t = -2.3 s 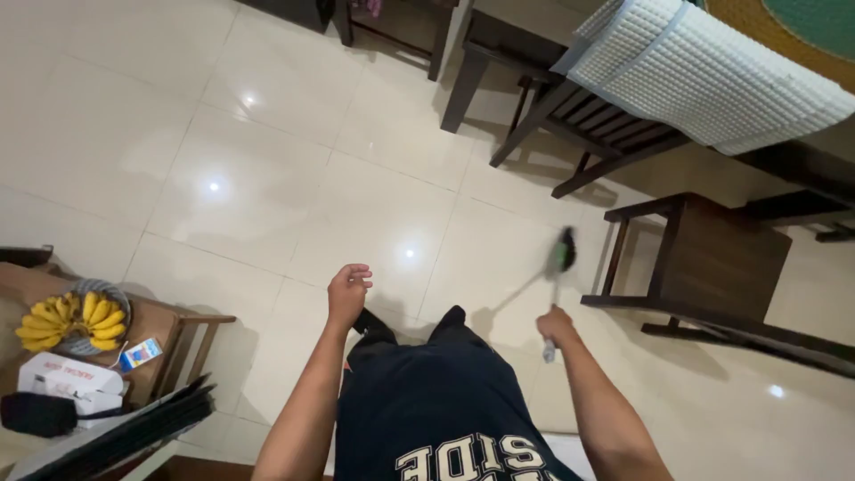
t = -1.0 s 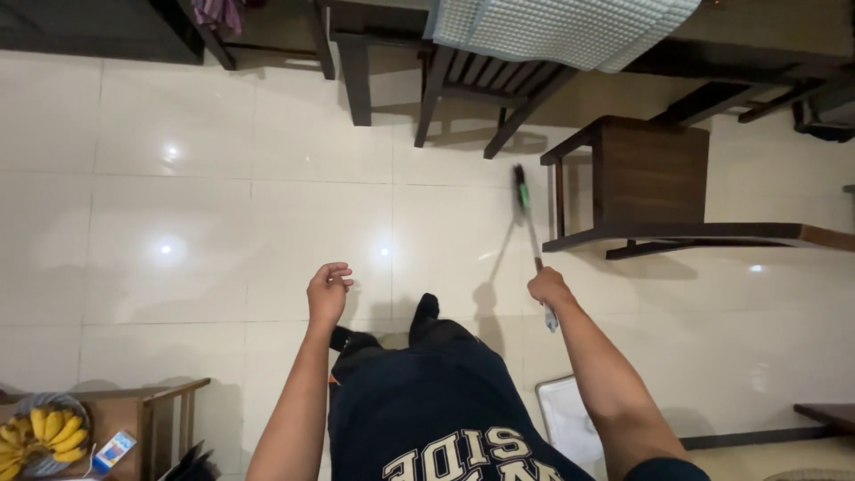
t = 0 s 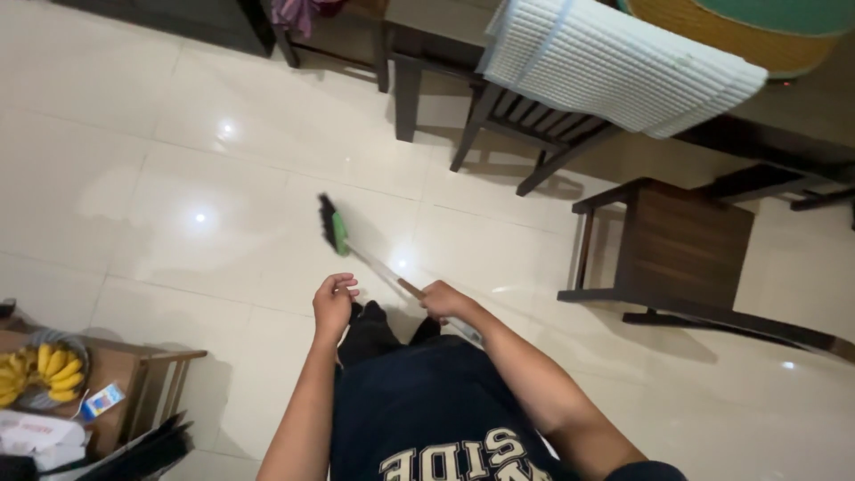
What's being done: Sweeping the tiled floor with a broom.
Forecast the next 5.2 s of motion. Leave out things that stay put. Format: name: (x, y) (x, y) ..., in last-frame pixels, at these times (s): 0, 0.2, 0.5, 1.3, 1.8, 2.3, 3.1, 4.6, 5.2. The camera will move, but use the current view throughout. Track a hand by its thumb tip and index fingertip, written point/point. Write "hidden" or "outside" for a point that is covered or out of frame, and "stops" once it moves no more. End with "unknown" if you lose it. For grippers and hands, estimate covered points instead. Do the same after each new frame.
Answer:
broom with green head and black bristles: (378, 269) (399, 243) (433, 204) (280, 237) (205, 235) (281, 289) (201, 205) (262, 242) (264, 257)
left hand: (342, 284)/(352, 276) (319, 282)/(329, 274) (291, 272)/(300, 263) (207, 300)/(216, 291) (194, 329)/(195, 319) (230, 296)/(220, 285) (326, 337)/(314, 333) (394, 316)/(383, 318) (415, 319)/(404, 323)
right hand: (420, 303)/(425, 309) (437, 288)/(436, 291) (454, 255)/(457, 253) (319, 257)/(326, 261) (282, 224)/(288, 223) (302, 245)/(309, 249) (242, 169)/(234, 175) (251, 189)/(255, 181) (259, 200)/(261, 198)

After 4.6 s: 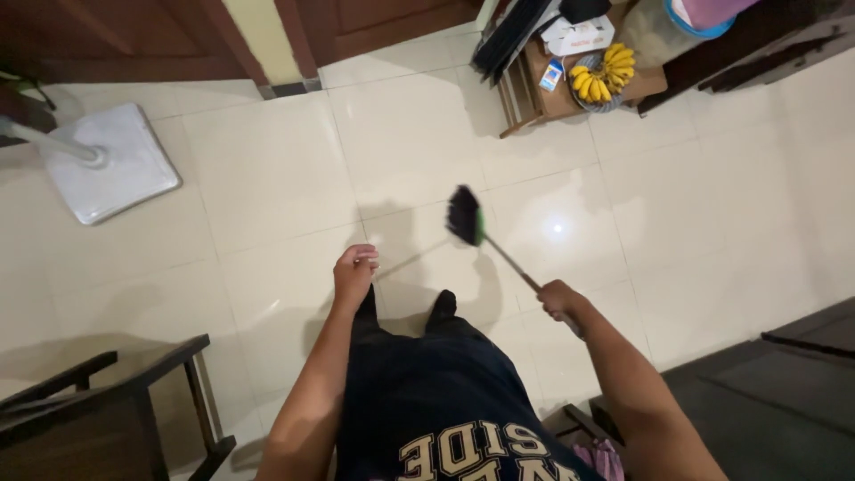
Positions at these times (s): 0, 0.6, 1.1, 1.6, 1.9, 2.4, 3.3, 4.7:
broom with green head and black bristles: (505, 257) (497, 246) (342, 268) (418, 254) (493, 257) (437, 246) (310, 124) (414, 100)
left hand: (363, 256)/(372, 249) (343, 262)/(350, 254) (319, 263)/(326, 252) (303, 255)/(313, 247) (319, 236)/(330, 230) (305, 237)/(317, 230) (260, 205)/(266, 192) (314, 108)/(325, 100)
right hand: (537, 296)/(538, 303) (527, 292)/(526, 294) (378, 290)/(379, 294) (456, 286)/(458, 292) (510, 313)/(513, 313) (458, 295)/(457, 300) (343, 152)/(347, 160) (438, 147)/(436, 148)

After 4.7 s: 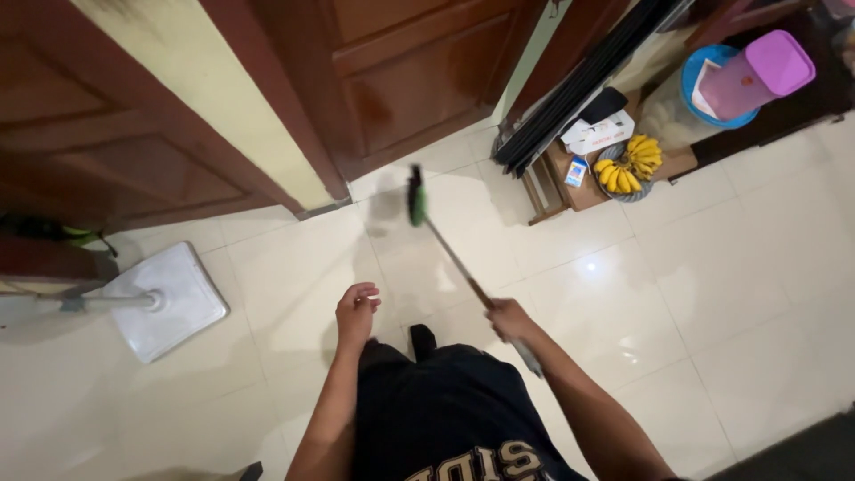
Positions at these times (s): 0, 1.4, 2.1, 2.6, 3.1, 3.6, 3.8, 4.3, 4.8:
broom with green head and black bristles: (457, 262) (502, 297) (370, 319) (523, 309) (618, 324) (492, 313) (464, 322) (560, 336) (623, 358)
left hand: (364, 296)/(373, 285) (356, 275)/(367, 272) (370, 272)/(381, 272) (423, 277)/(433, 276) (470, 281)/(479, 279) (490, 280)/(500, 279) (488, 285)/(498, 283) (494, 293)/(505, 290) (543, 298)/(556, 297)
right hand: (487, 311)/(483, 306) (493, 347)/(490, 352) (389, 362)/(391, 371) (538, 360)/(533, 368) (609, 376)/(608, 378) (513, 370)/(507, 372) (484, 370)/(485, 370) (573, 399)/(573, 395) (597, 406)/(594, 409)

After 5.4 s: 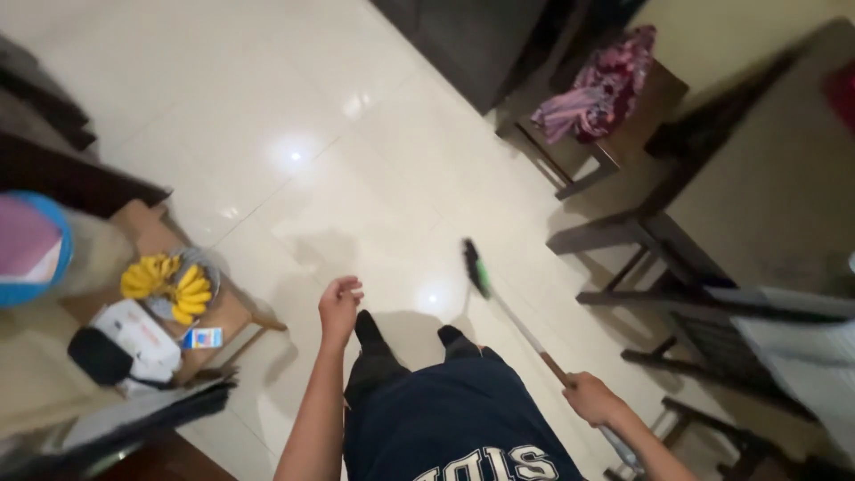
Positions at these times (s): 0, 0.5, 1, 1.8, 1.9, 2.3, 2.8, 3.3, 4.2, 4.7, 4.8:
broom with green head and black bristles: (522, 329) (489, 330) (388, 264) (510, 337) (516, 347) (448, 341) (386, 273) (417, 271) (419, 326) (312, 244) (300, 230)
left hand: (346, 292)/(355, 280) (352, 266)/(364, 257) (332, 275)/(345, 265) (325, 279)/(337, 269) (325, 279)/(338, 269) (328, 294)/(342, 281) (300, 331)/(311, 316) (303, 338)/(312, 323) (313, 279)/(324, 274) (245, 261)/(256, 252) (233, 259)/(243, 250)
right hand: (564, 390)/(564, 391) (466, 375)/(489, 354) (401, 307)/(397, 314) (496, 392)/(499, 391) (498, 399)/(504, 401) (444, 373)/(452, 382) (400, 304)/(401, 311) (437, 322)/(431, 324) (417, 356)/(422, 363) (328, 265)/(329, 268) (321, 255)/(323, 258)

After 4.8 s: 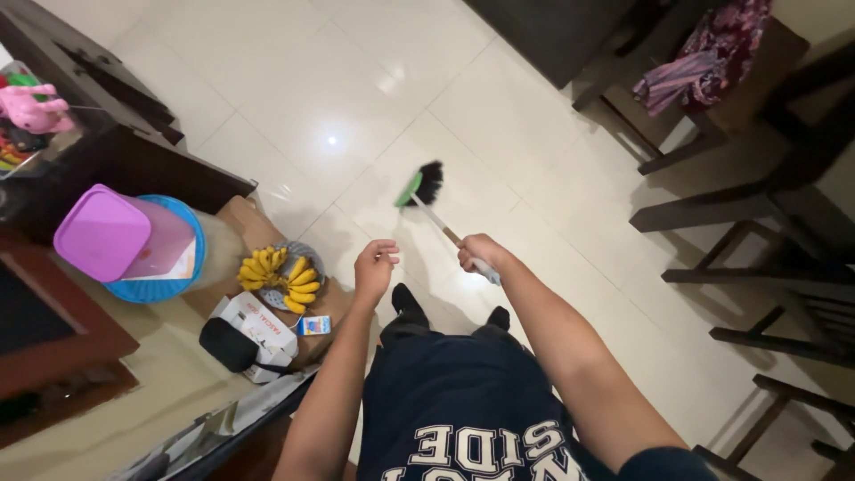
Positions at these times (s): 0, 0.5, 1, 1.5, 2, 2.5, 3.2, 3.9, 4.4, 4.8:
broom with green head and black bristles: (436, 220) (474, 227) (558, 300) (475, 300) (520, 322) (612, 471) (510, 389) (598, 455) outside (506, 385)
left hand: (385, 253)/(393, 244) (361, 253)/(369, 244) (385, 247)/(395, 240) (406, 260)/(416, 256) (444, 312)/(453, 309) (479, 364)/(490, 363) (472, 377)/(485, 373) (480, 381)/(494, 377) (480, 385)/(495, 382) (477, 370)/(489, 367)
right hand: (457, 244)/(460, 247) (493, 276)/(489, 279) (541, 350)/(545, 350) (484, 338)/(482, 345) (523, 379)/(520, 381) outside (509, 442)/(504, 443) outside outside (496, 436)/(495, 431)

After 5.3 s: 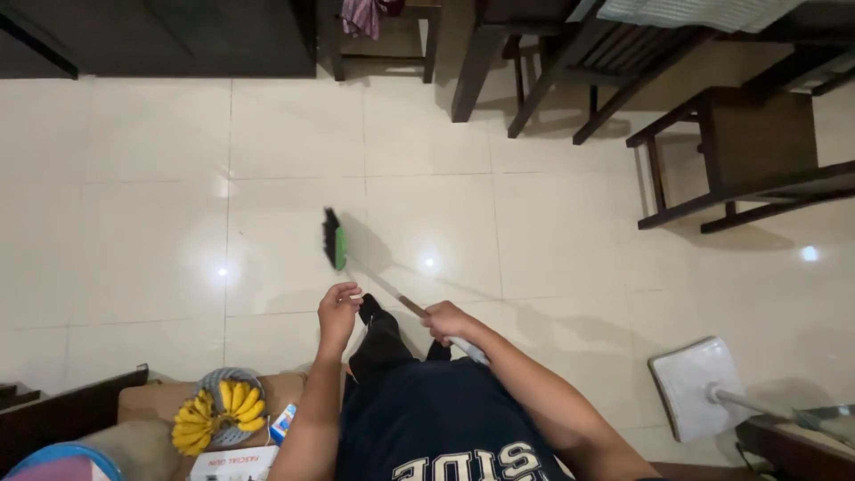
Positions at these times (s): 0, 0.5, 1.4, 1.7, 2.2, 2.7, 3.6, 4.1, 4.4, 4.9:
broom with green head and black bristles: (382, 283) (469, 228) (501, 225) (494, 161) (421, 137) (376, 130) (410, 92) (409, 108) (403, 100) (394, 86)
left hand: (347, 298)/(356, 284) (309, 237)/(319, 229) (319, 199)/(329, 193) (327, 175)/(335, 166) (347, 143)/(353, 134) (352, 123)/(358, 116) (365, 152)/(370, 144) (386, 168)/(389, 159) (385, 167)/(390, 161) (382, 177)/(385, 171)
right hand: (421, 322)/(423, 326) (482, 279)/(480, 284) (492, 252)/(491, 257) (474, 189)/(483, 194) (433, 182)/(436, 178) (420, 155)/(420, 162) (416, 141)/(414, 150) (408, 153)/(410, 157) (400, 140)/(402, 140) (402, 121)/(405, 115)

